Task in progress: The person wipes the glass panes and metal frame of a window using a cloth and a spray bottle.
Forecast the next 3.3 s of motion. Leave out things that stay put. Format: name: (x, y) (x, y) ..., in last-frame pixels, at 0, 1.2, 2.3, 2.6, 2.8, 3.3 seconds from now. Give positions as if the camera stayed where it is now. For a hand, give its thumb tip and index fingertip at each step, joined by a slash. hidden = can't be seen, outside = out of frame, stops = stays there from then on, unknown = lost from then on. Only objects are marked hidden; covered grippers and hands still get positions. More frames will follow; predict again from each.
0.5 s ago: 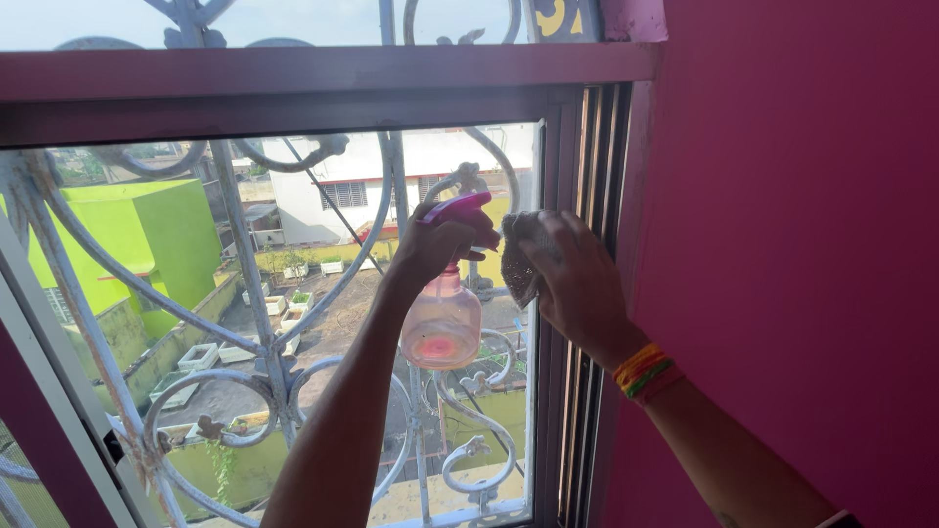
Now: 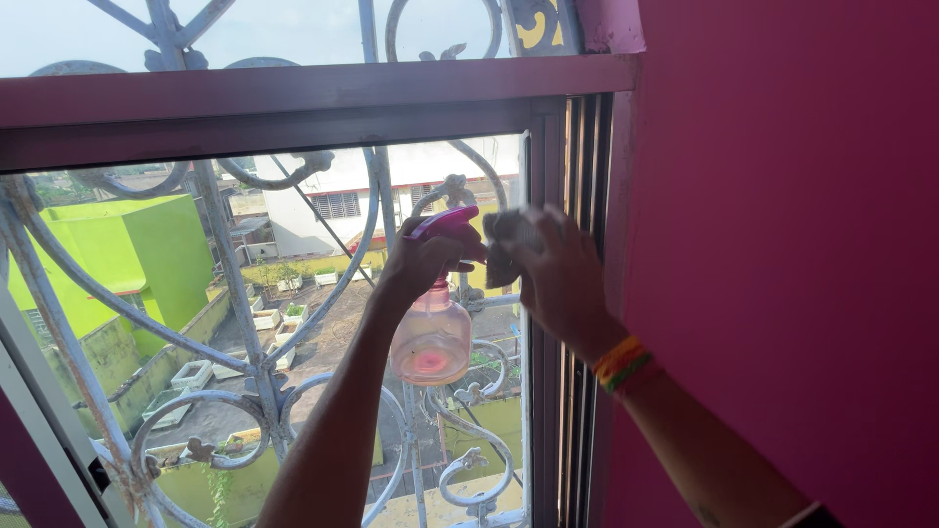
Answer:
pink translucent spray bottle: (433, 315) (434, 319) (391, 331) (405, 327) (403, 327) (431, 318)
dark cleaning cloth: (506, 246) (511, 174) (477, 258) (483, 246) (486, 294) (502, 238)
left hand: (461, 248)/(476, 214) (459, 248)/(477, 216) (418, 256)/(427, 216) (438, 254)/(446, 213) (440, 250)/(452, 211) (475, 240)/(488, 211)
right hand: (520, 258)/(501, 237) (533, 202)/(520, 159) (497, 272)/(479, 258) (502, 264)/(486, 245) (493, 311)/(482, 296) (510, 263)/(500, 229)

